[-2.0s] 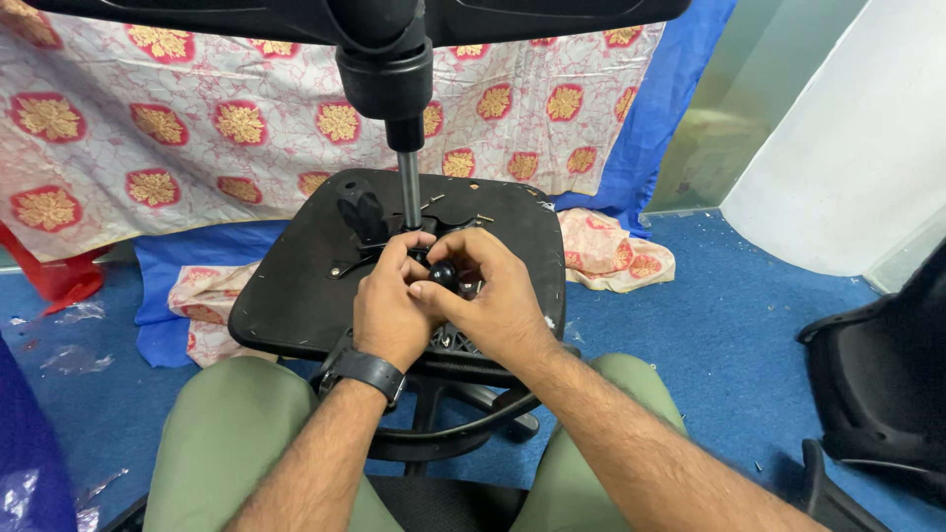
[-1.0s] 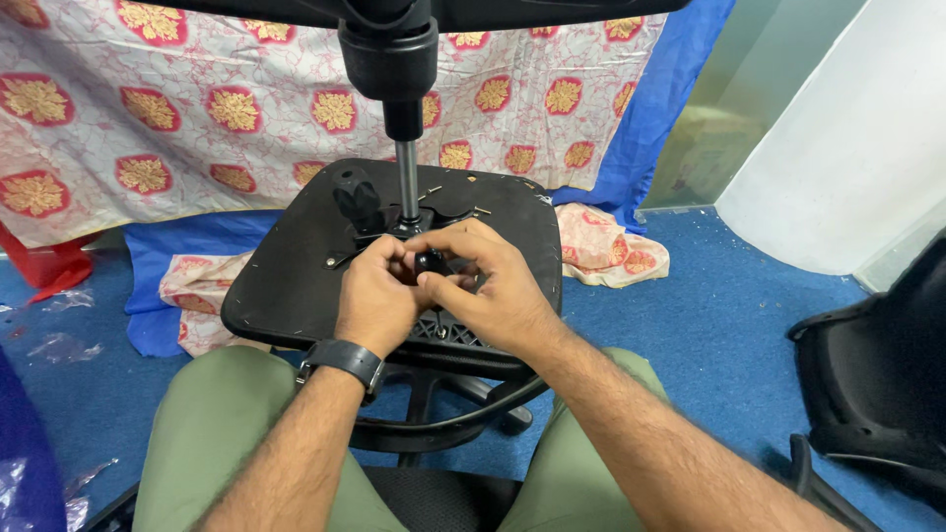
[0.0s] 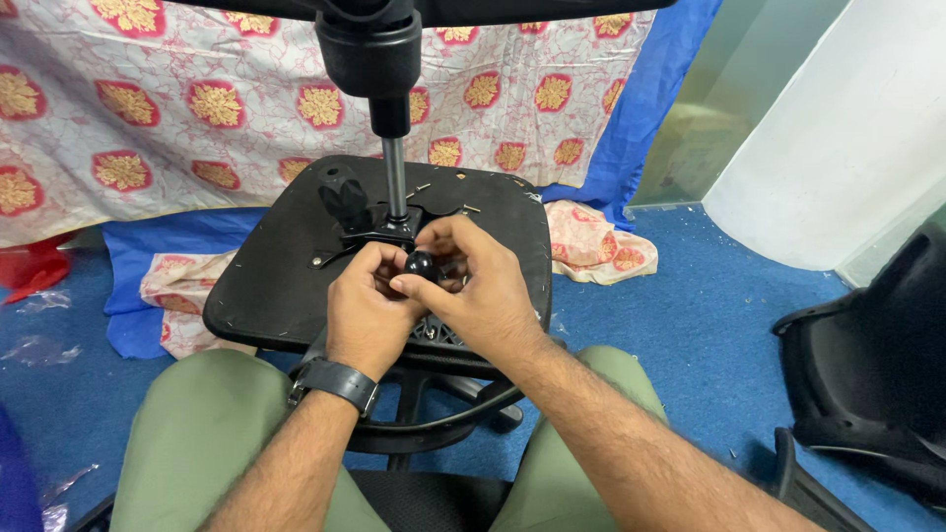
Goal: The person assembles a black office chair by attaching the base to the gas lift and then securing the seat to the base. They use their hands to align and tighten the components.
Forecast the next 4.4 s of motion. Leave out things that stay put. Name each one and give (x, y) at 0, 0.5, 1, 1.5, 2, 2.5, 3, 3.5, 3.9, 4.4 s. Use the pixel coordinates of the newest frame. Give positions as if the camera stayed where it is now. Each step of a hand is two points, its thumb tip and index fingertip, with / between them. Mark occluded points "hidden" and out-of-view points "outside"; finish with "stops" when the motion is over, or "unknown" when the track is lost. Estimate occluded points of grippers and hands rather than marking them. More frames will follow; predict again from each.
black-handled screwdriver: (421, 269) (430, 265) (435, 264) (426, 260) (437, 267) stops
left hand: (436, 285)/(414, 267) (440, 280)/(423, 252) (437, 276)/(427, 234) (446, 281)/(414, 248) (445, 286)/(423, 252) (441, 281)/(432, 242) (442, 282)/(432, 236) (450, 288)/(428, 256) (436, 276)/(426, 252) (442, 278)/(436, 240)
right hand: (404, 286)/(422, 247) (423, 275)/(414, 240) (431, 255)/(435, 232) (409, 269)/(432, 234) (409, 270)/(430, 246) (432, 263)/(444, 239) (419, 265)/(437, 237) (409, 275)/(429, 245) (426, 265)/(427, 235) (427, 254)/(431, 232)

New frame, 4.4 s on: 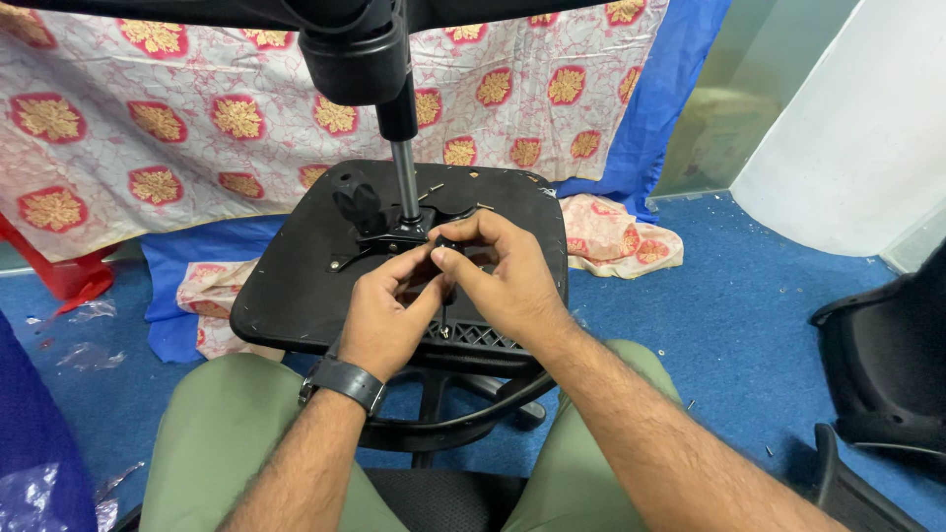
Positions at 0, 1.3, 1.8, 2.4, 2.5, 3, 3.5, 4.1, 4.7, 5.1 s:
black-handled screwdriver: (445, 263) (449, 263) (447, 257) (457, 259) (455, 261) (439, 254) (426, 267) stops
left hand: (451, 279)/(444, 242) (458, 287)/(434, 268) (454, 274)/(442, 240) (463, 283)/(451, 241) (459, 285)/(447, 253) (458, 286)/(447, 247) (436, 286)/(414, 269) (432, 285)/(420, 263) (448, 294)/(438, 264) (424, 291)/(415, 271)
right hand: (434, 255)/(438, 234) (419, 274)/(459, 251) (441, 261)/(449, 234) (447, 259)/(452, 236) (447, 262)/(446, 237) (437, 261)/(436, 228) (405, 291)/(402, 240) (411, 279)/(405, 232) (405, 275)/(409, 239) (392, 286)/(395, 243)

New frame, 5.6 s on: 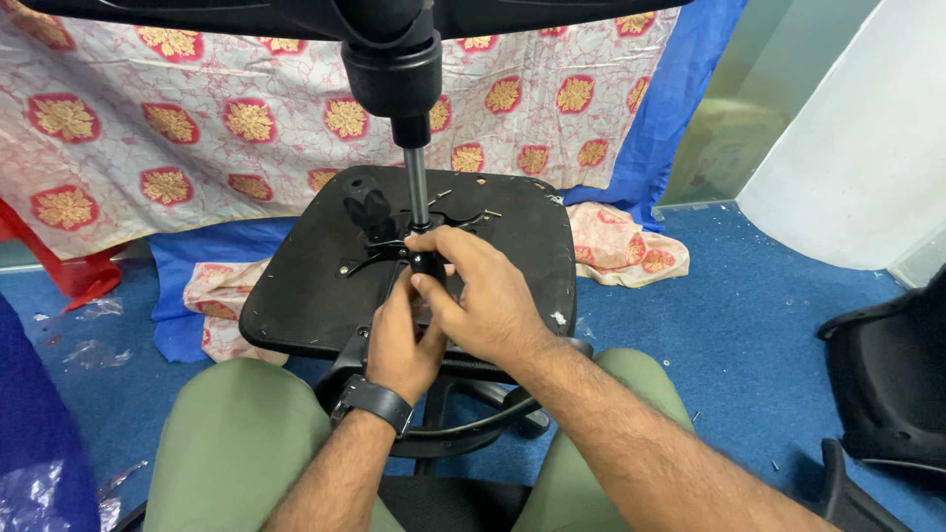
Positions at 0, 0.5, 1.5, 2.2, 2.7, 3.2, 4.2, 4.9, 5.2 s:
black-handled screwdriver: (427, 267) (422, 274) (445, 260) (442, 256) (429, 262) (440, 260) (448, 252) (433, 267) (463, 262)
left hand: (452, 303)/(439, 269) (439, 281)/(427, 263) (455, 292)/(445, 261) (453, 294)/(444, 265) (458, 298)/(434, 269) (446, 299)/(431, 281) (465, 297)/(442, 275) (454, 301)/(435, 286) (455, 330)/(454, 306)
right hand: (418, 282)/(413, 242) (401, 292)/(405, 253) (429, 264)/(445, 235) (428, 256)/(435, 228) (408, 279)/(419, 239) (417, 274)/(429, 228) (420, 257)/(442, 231) (420, 290)/(415, 241) (451, 267)/(450, 216)

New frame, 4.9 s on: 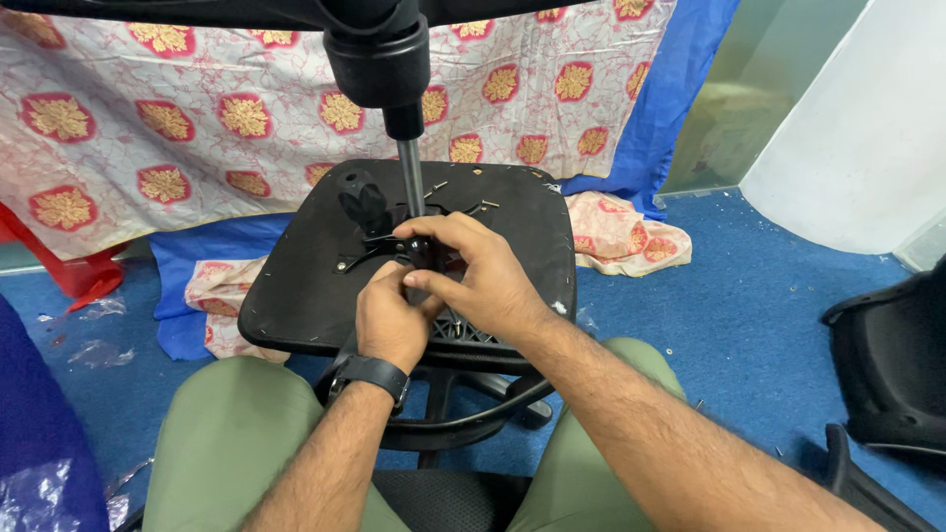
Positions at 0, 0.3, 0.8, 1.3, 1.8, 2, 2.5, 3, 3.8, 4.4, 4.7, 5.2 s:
black-handled screwdriver: (424, 259) (455, 253) (462, 254) (523, 233) (523, 242) (500, 245) (462, 236) (432, 273) stops
small metal screw: (458, 330) (458, 330) (456, 328) (467, 312) (481, 293) (481, 293) hidden hidden hidden hidden hidden hidden
left hand: (447, 292)/(427, 278) (449, 321)/(448, 298) (453, 337)/(450, 333) (468, 321)/(465, 315) (383, 270)/(381, 269) (347, 323)/(344, 323) (369, 334)/(379, 336) (400, 335)/(404, 338) (416, 307)/(422, 293) (429, 311)/(434, 288) stops
right hand: (411, 282)/(404, 232) (443, 258)/(440, 206) (451, 260)/(449, 202) (513, 230)/(523, 178) (510, 243)/(516, 193) (488, 249)/(492, 196) (449, 246)/(465, 188) (419, 290)/(421, 233) (421, 288)/(421, 232) (422, 291)/(415, 240) stops

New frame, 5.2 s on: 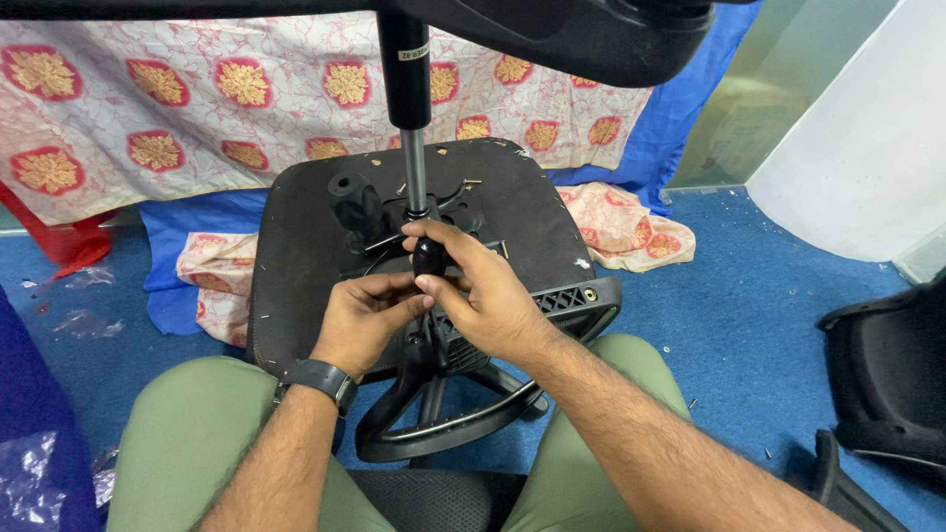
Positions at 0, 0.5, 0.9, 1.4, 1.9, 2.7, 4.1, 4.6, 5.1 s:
black-handled screwdriver: (427, 267) (428, 260) (407, 263) (409, 261) (411, 276) (423, 269) (413, 264) (408, 272) (404, 260)
left hand: (427, 303)/(428, 280) (431, 306)/(425, 288) (430, 306)/(404, 297) (429, 306)/(423, 283) (425, 306)/(404, 288) (427, 301)/(409, 292) (410, 284)/(417, 242) (425, 294)/(410, 252) (414, 283)/(404, 255)
right hand: (423, 285)/(409, 227) (397, 275)/(422, 229) (398, 279)/(397, 243) (399, 270)/(404, 234) (386, 298)/(397, 263) (399, 284)/(413, 242) (405, 275)/(404, 233) (378, 289)/(389, 247) (394, 278)/(396, 230)

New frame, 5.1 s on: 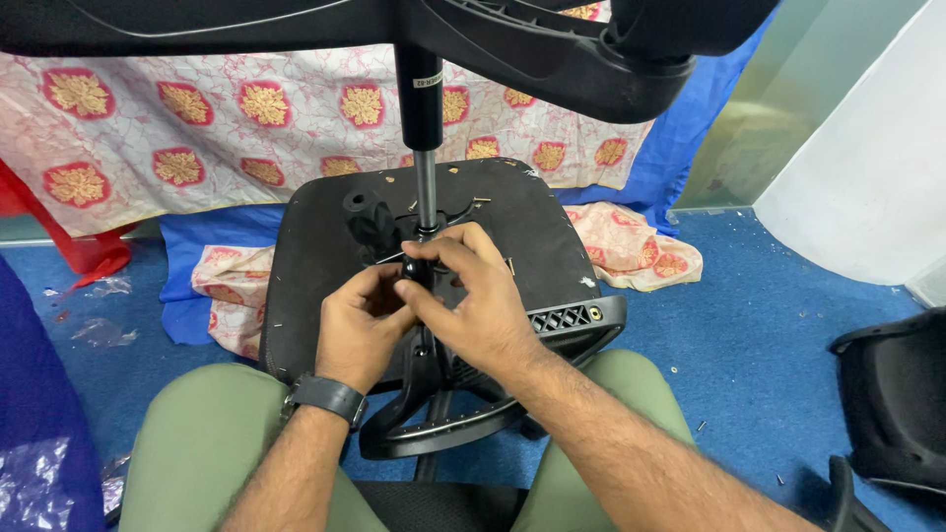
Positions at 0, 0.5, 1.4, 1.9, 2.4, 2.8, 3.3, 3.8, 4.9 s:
left hand: (424, 299)/(415, 271) (423, 305)/(423, 272) (422, 301)/(420, 273) (432, 310)/(427, 275) (431, 311)/(411, 278) (429, 303)/(421, 267) (432, 312)/(411, 280) (424, 303)/(403, 274) (430, 295)/(419, 248)
right hand: (406, 293)/(409, 248) (408, 276)/(421, 251) (417, 274)/(420, 247) (392, 296)/(401, 265) (392, 302)/(407, 270) (410, 277)/(417, 247) (386, 310)/(396, 275) (403, 304)/(394, 244) (401, 280)/(420, 245)

